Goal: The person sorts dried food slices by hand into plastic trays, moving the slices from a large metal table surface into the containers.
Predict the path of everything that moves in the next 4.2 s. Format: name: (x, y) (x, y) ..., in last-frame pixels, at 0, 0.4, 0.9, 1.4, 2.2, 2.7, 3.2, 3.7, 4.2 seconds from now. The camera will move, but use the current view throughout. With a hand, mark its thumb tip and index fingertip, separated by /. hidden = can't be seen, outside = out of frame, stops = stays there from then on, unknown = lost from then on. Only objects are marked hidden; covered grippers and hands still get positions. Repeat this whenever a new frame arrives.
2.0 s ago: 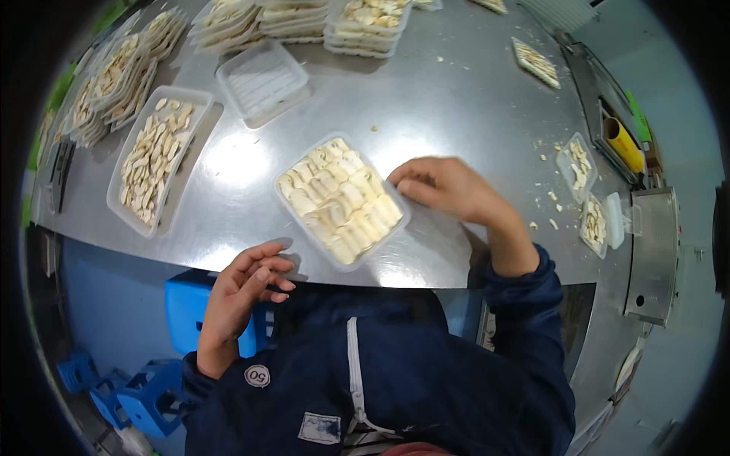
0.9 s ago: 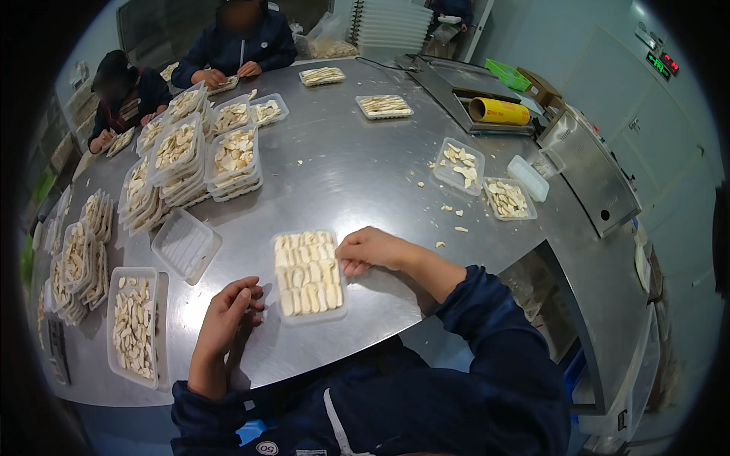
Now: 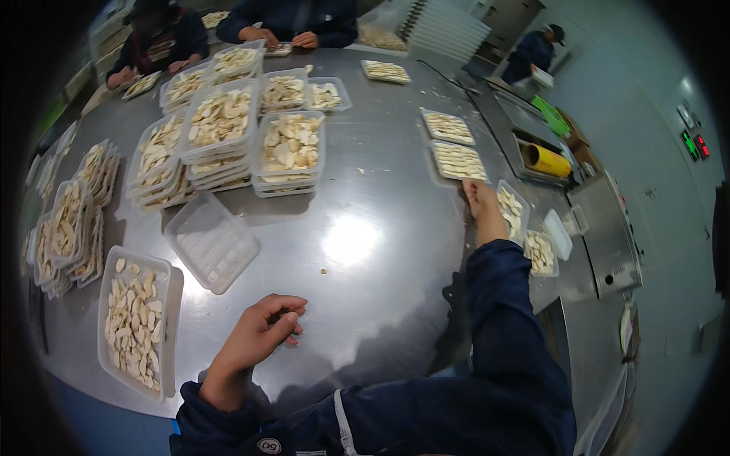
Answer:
clear tray of neatly arranged slices: (459, 161) (453, 147) (458, 132) (454, 126) stops
clear tray for irregular slices: (66, 219) (66, 219) (66, 219) (66, 219) (78, 210) (74, 206) (114, 282) (279, 326) (338, 308)
heap of irregular dried slices: hidden hidden (68, 220) (68, 220) (79, 208) (76, 204) (115, 286) (273, 325) (333, 308)
left hand: (297, 314)/(306, 304) (297, 317)/(306, 306) (311, 316)/(320, 305) (307, 301)/(314, 288) (65, 247)/(72, 253) (63, 244)/(70, 247) (90, 324)/(98, 306) (216, 319)/(228, 313) (279, 288)/(281, 304)
right hand: (475, 177)/(472, 178) (468, 163)/(465, 164) (472, 147)/(468, 150) (444, 165)/(444, 174) (439, 210)/(438, 219) (438, 213)/(437, 219) (366, 277)/(362, 250) (397, 178)/(411, 160) (438, 303)/(437, 268)

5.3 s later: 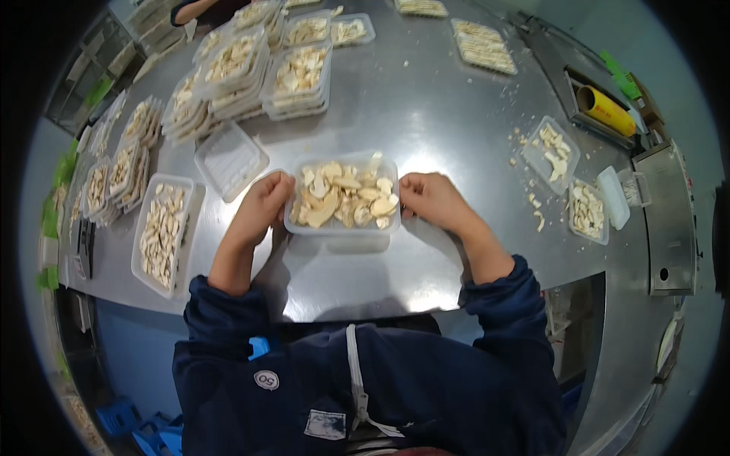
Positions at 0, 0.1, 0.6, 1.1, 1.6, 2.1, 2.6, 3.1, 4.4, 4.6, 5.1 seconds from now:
clear tray for irregular slices: (342, 195) (334, 196) (288, 240) (341, 215) (331, 215) (337, 213) (312, 220) (302, 218) (303, 222) stops
clear tray of long white slices: (344, 213) (340, 210) (377, 140) (372, 131) stops
heap of irregular dried slices: (343, 196) (337, 197) (289, 240) (343, 215) (333, 215) (339, 212) (315, 220) (305, 218) (308, 218) stops
left hand: (292, 178)/(289, 199) (276, 185)/(281, 202) (240, 228)/(243, 246) (299, 204)/(295, 225) (289, 208)/(281, 208) (310, 240)/(307, 220) (310, 236)/(303, 225) (299, 223)/(297, 212) (292, 220)/(292, 210) (293, 219)/(294, 210) (289, 215)/(293, 208)
right hand: (396, 194)/(394, 200) (396, 190)/(395, 198) (426, 146)/(424, 151) (390, 198)/(399, 189) (393, 199)/(398, 174) (391, 203)/(396, 174) (340, 216)/(343, 203) (320, 227)/(322, 210) (309, 248)/(324, 239) (306, 239)/(320, 229) (308, 235)/(317, 235)

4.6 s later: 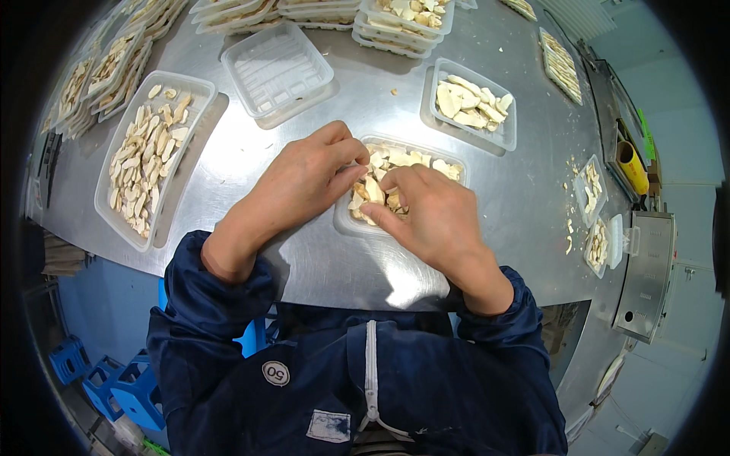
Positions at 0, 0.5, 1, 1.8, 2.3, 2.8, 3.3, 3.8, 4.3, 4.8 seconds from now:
clear tray for irregular slices: (401, 188) (400, 192) (405, 198) (405, 197) (399, 155) (426, 131) (356, 98) (375, 262) (372, 248) (375, 245)
clear tray of long white slices: (472, 104) (472, 104) (472, 104) (476, 92) (519, 105) stops
heap of irregular dried slices: (398, 182) (395, 187) (409, 198) (406, 197) (400, 155) (421, 151) (434, 159) (415, 145) stops
rounded mushroom slice: hidden hidden hidden hidden hidden hidden hidden hidden (436, 231) (420, 216)
left hand: (359, 172)/(362, 161) (354, 165)/(360, 158) (364, 217)/(373, 200) (364, 159)/(353, 153) (352, 123)/(344, 117) (360, 139)/(358, 125) (254, 138)/(249, 145) (337, 222)/(318, 213) (339, 200)/(338, 194) (340, 200)/(338, 194)
right hand: (373, 204)/(392, 195) (379, 199)/(384, 201) (454, 203)/(457, 196) (480, 128)/(483, 120) (493, 146)/(489, 142) (474, 142)/(474, 125) (452, 164)/(452, 150) (406, 165)/(418, 151) (444, 234)/(441, 217) (425, 240)/(421, 223)

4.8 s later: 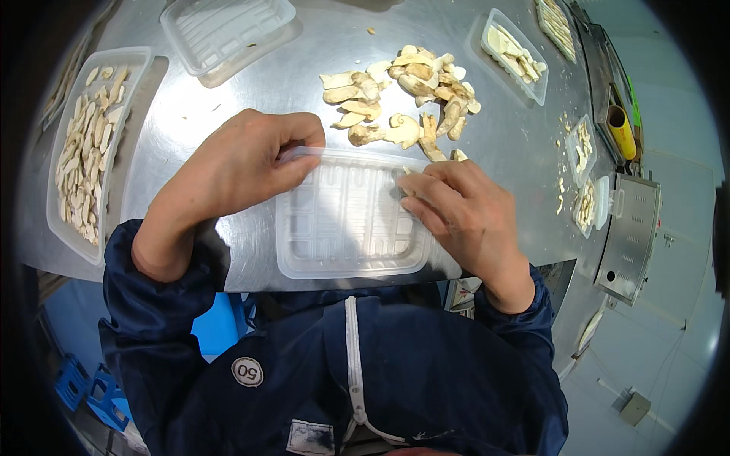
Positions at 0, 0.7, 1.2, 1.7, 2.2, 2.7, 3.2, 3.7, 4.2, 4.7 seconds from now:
mushroom slice with flared cap: (401, 130) (401, 130) (437, 167) (399, 216) stops
tapered pale slice: hidden hidden hidden hidden (472, 145) (383, 254) stops
small curved mushroom slice: hidden hidden hidden hidden hidden (471, 171) (471, 165) (304, 186) (291, 177) (284, 185)
left hand: (309, 161)/(306, 155) (310, 162)/(307, 156) (304, 162)/(301, 156) (300, 163)/(299, 157) (307, 157)/(307, 153) (314, 155)/(307, 153) (308, 157)/(304, 155) (325, 146)/(314, 160) (326, 135)/(310, 162) (328, 138)/(315, 157)
right hand: (413, 203)/(409, 185) (432, 167)/(427, 150) (452, 171)/(458, 159) (456, 130)/(471, 128) (476, 142)/(480, 141) (432, 226)/(434, 215) (469, 167)/(477, 159) (332, 182)/(332, 171) (340, 171)/(331, 155) (402, 79)/(405, 67)

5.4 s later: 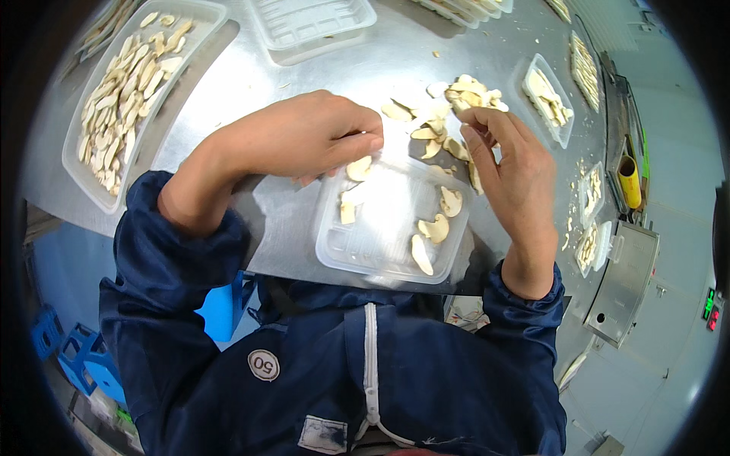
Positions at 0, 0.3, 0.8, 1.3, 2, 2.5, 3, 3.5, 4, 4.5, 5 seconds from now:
clear tray for irregular slices: (394, 218) (386, 236) (385, 216) (386, 213) (385, 219) (382, 219) (385, 220) (385, 219) (385, 209) (383, 210) (387, 205)
mushroom slice with square stem: hidden (441, 173) (435, 164) (332, 237) (338, 237) stops
thin yellowish slice: hidden hidden hidden hidden (432, 147) (411, 191) (386, 232) stops
oblong cream slice: hidden hidden hidden hidden hidden (412, 133) (431, 150) (377, 214) stops
small bunch of brown-edged slices: hidden hidden hidden hidden hidden hidden hidden (476, 106) (477, 115) (377, 185) (382, 184)
left hand: (382, 142)/(361, 159) (372, 170)/(355, 179) (369, 145)/(354, 158) (370, 139)/(356, 154) (368, 150)/(356, 157) (367, 149)/(355, 157) (370, 148)/(358, 156) (366, 150)/(355, 158) (368, 139)/(354, 148) stops
right hand: (461, 137)/(463, 124) (454, 179)/(455, 164) (441, 181)/(447, 162) (389, 239)/(370, 221) (446, 137)/(461, 123) (436, 176)/(429, 161) (441, 145)/(442, 136) (480, 113)/(480, 98) (480, 123)/(488, 109) (417, 179)/(412, 158) (406, 192)/(410, 175)

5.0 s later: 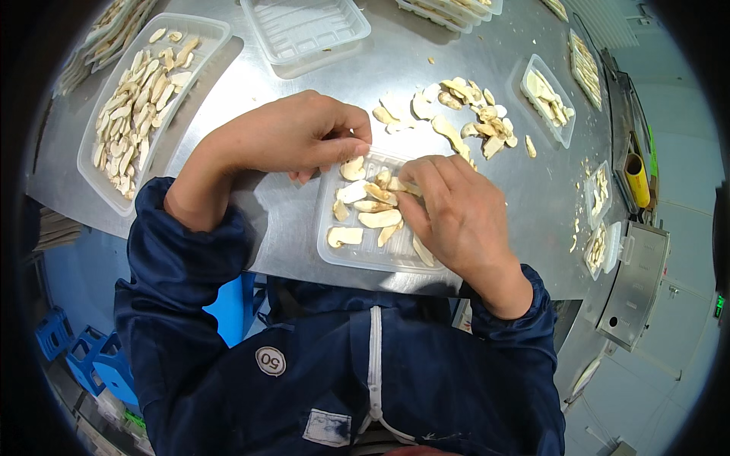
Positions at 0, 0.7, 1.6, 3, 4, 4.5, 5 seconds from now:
small bunch of brown-edged slices: (383, 189) (370, 188) (372, 178) stops
short brownish slice: hidden hidden (496, 128) (397, 193) stops
long yellowish slice: hidden hidden hidden (507, 128) (397, 171) (397, 175) (410, 182)
right hand: (406, 196)/(410, 180) (395, 186)/(396, 169) (504, 134)/(503, 124) (504, 140)/(510, 125) (407, 185)/(424, 180) (402, 192)/(412, 179) (463, 141)/(473, 139)

